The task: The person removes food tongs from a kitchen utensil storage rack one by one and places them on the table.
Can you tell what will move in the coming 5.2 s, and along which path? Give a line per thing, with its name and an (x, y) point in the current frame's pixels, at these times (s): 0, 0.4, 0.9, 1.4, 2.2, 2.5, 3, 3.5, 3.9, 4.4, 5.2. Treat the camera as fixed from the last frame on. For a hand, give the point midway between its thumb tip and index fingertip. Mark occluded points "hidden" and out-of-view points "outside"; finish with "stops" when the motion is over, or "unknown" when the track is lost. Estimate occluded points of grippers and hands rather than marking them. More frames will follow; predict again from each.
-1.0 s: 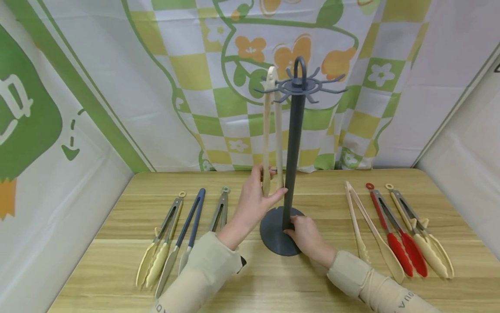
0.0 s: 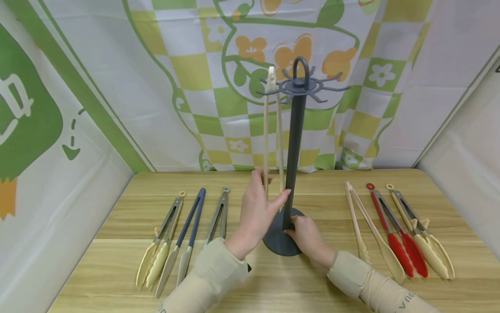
cream plastic tongs: (273, 137) (271, 139) (270, 141) (264, 140) (261, 138) (259, 138) (250, 139) (241, 139) (239, 143) (234, 151) (218, 160)
left hand: (273, 180) (272, 183) (270, 187) (264, 183) (261, 180) (259, 180) (253, 181) (246, 181) (240, 182) (233, 183) (215, 192)

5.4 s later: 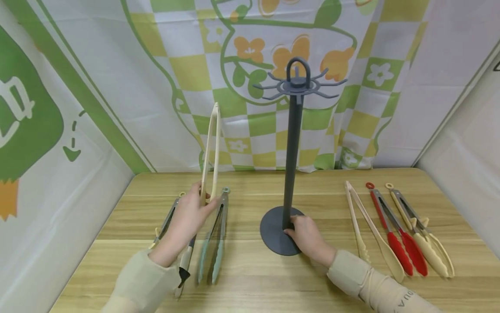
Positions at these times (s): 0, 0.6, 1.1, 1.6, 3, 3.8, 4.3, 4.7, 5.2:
cream plastic tongs: (212, 162) (197, 167) (182, 173) (166, 181) (141, 209) (136, 226) (136, 234) (140, 238) (144, 239)
left hand: (208, 194) (193, 200) (175, 202) (160, 209) (130, 231) (123, 244) (123, 250) (125, 252) (129, 251)

